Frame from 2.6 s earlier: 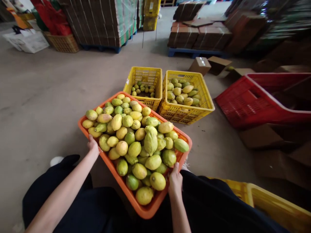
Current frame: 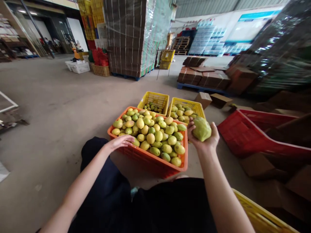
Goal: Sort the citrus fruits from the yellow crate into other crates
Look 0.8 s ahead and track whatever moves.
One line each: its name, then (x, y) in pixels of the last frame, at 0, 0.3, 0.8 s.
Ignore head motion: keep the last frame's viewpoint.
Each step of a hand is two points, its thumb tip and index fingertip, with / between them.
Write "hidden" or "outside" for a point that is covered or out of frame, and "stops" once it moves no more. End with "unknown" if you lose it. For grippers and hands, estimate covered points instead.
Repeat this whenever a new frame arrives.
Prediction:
large bumpy green citrus fruit: (201, 129) (189, 131) (184, 137)
left hand: (132, 138)/(135, 140) (110, 118)/(112, 122) (137, 124)/(133, 122)
right hand: (209, 122)/(195, 117) (193, 123)/(186, 120) (185, 129)/(183, 127)

